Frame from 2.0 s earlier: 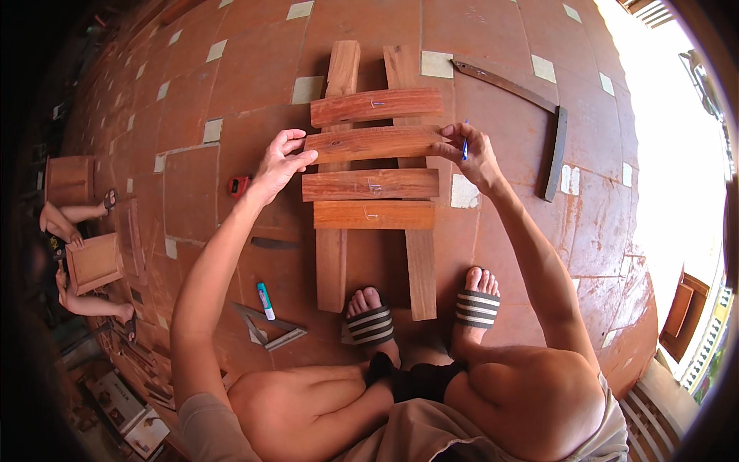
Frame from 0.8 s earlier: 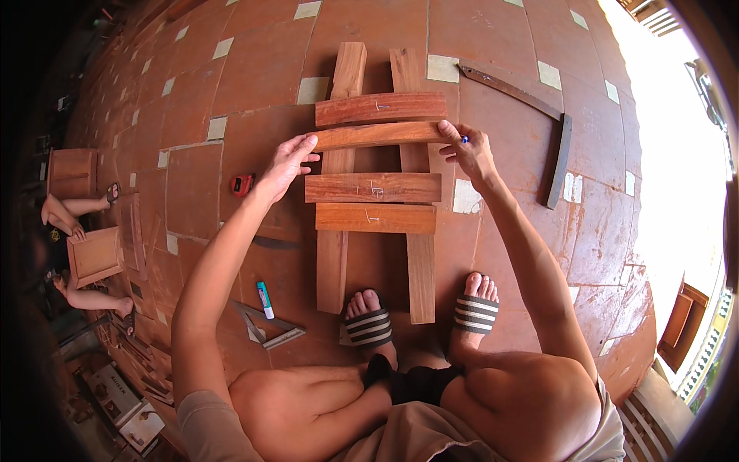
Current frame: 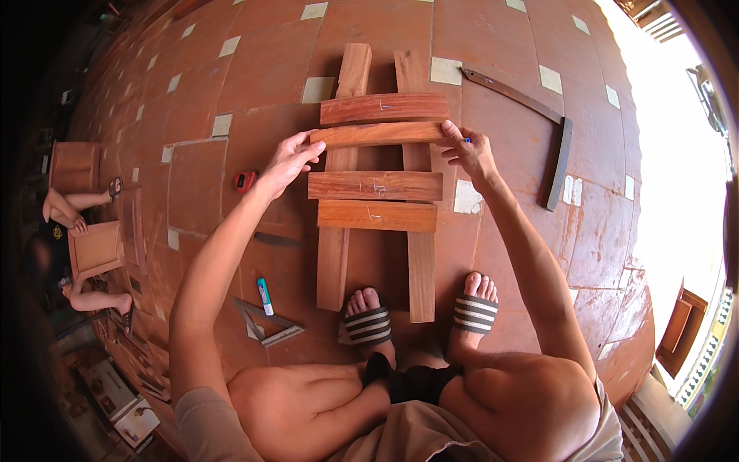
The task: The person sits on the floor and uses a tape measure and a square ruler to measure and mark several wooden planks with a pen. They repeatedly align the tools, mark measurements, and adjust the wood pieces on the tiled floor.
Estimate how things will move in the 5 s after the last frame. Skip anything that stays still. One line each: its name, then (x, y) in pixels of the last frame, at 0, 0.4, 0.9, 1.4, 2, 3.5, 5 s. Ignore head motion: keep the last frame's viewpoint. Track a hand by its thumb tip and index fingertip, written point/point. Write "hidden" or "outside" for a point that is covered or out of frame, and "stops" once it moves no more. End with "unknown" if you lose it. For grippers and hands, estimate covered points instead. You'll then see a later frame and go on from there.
reddish plank with dark knot: (379, 134) (384, 135) (379, 111) (376, 116) (365, 134) (381, 140) (381, 127)
blue ballpoint pen: (468, 140) (476, 136) (481, 143) (471, 173) (464, 177) (466, 147) (472, 208)
left hand: (324, 142)/(321, 135) (324, 117)/(321, 129) (306, 75)/(314, 82) (312, 93)/(308, 71) (319, 115)/(305, 93) (331, 123)/(319, 141) (280, 308)/(263, 295)
right hand: (444, 121)/(443, 137) (453, 125)/(446, 146) (451, 130)/(442, 146) (435, 164)/(454, 146) (427, 176)/(448, 148) (439, 128)/(446, 149) (436, 230)/(440, 166)

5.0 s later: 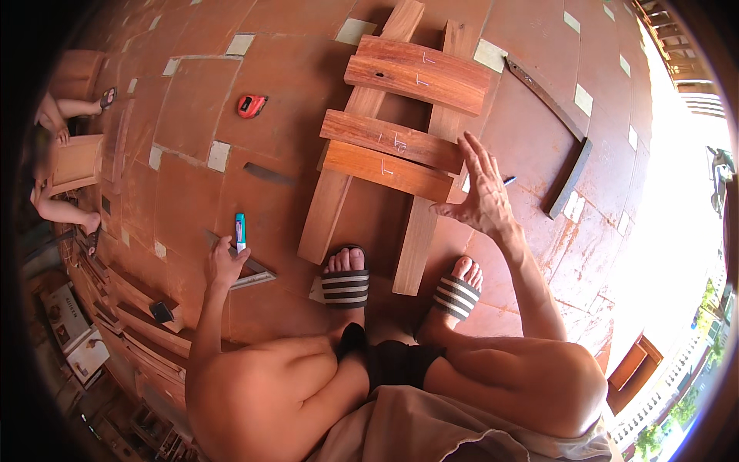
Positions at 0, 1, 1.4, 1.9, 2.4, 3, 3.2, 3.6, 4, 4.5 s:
reddish-brown plank with scribbled marks: (393, 140) (393, 140) (393, 140) (393, 140) (395, 122) (394, 122) (396, 120) (391, 111) stops
short orange plank: (388, 171) (388, 171) (388, 171) (388, 171) (388, 171) (388, 171) (388, 171) (397, 151) (401, 132) (403, 129)
blue ballpoint pen: (499, 185) (499, 185) (480, 187) (496, 185) (484, 153) (489, 161) (499, 144) (474, 182) (475, 169) (481, 164)
left hand: (249, 251)/(233, 234) (246, 254)/(234, 257) (241, 234)/(229, 233) (233, 217)/(217, 211) (323, 121)/(316, 110) (325, 118)/(322, 101) (321, 99)/(319, 114) (336, 140)/(326, 145) (338, 138)/(325, 125) (330, 133)/(326, 118)
right hand: (439, 201)/(461, 137) (443, 169)/(460, 124) (501, 190)/(495, 175) (509, 196)/(511, 190) (462, 136)/(459, 136) (461, 140)/(460, 137) (464, 123)/(463, 141) (448, 170)/(453, 172) (447, 160)/(452, 149) (453, 152)/(457, 139)

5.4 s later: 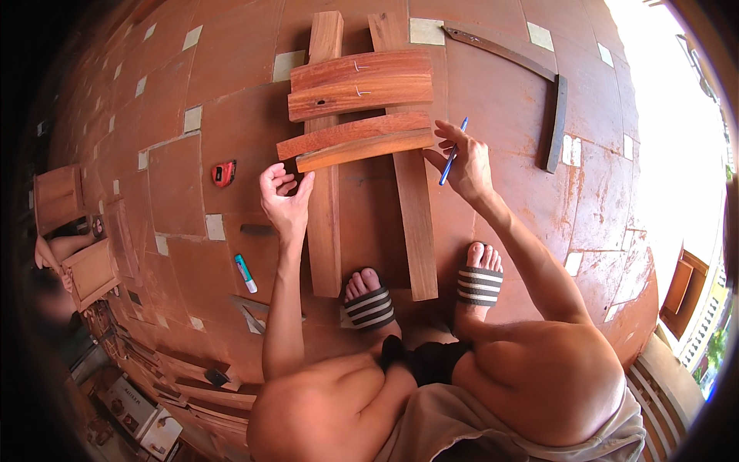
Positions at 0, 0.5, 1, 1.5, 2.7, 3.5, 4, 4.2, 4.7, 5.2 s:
reddish-brown plank with scribbled marks: (353, 131) (355, 134) (359, 159) (368, 154) stops
short orange plank: (365, 149) (366, 152) (371, 177) (377, 177) stops
blue ballpoint pen: (454, 151) (448, 138) (449, 168) (485, 168) (369, 224) (416, 224) (419, 224) (418, 224) (483, 205) (476, 164)
metal triangle square ruler: (260, 314) (260, 314) (260, 314) (260, 314) (268, 190) (372, 170) (373, 169) (373, 169) (379, 176) (381, 178)
left hand: (304, 172)/(282, 157) (310, 176)/(289, 140) (312, 193)/(293, 156) (250, 229)/(226, 213) (201, 173)/(230, 164) (374, 150)/(379, 125) (378, 146)/(379, 129) stops
right hand: (428, 154)/(438, 122) (429, 156)/(430, 113) (435, 188)/(433, 142) (451, 179)/(462, 136) (331, 222)/(341, 199) (396, 202)/(412, 195) (402, 204)/(414, 197) (401, 204)/(413, 198) (486, 169)/(474, 171) (478, 139)/(478, 150)

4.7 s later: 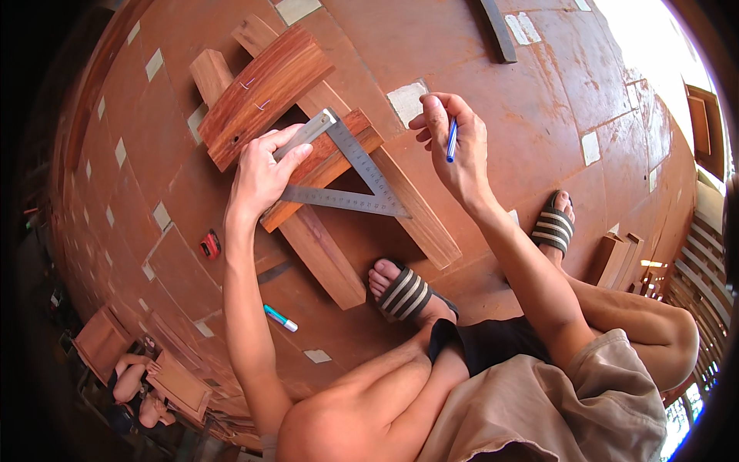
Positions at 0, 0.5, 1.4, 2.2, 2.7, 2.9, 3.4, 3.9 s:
blue ballpoint pen: (451, 139) (423, 99) (408, 88) (408, 91) (410, 90) (407, 103) (403, 134) (403, 137)
left hand: (309, 145)/(303, 126) (312, 148)/(303, 126) (324, 172)/(303, 126) unknown
right hand: (428, 99)/(421, 107) (406, 72)/(417, 82) (389, 82)/(411, 86) (392, 81)/(410, 87) (396, 79)/(413, 86) (386, 87)/(399, 100) (369, 140)/(382, 124) (370, 141)/(383, 130)

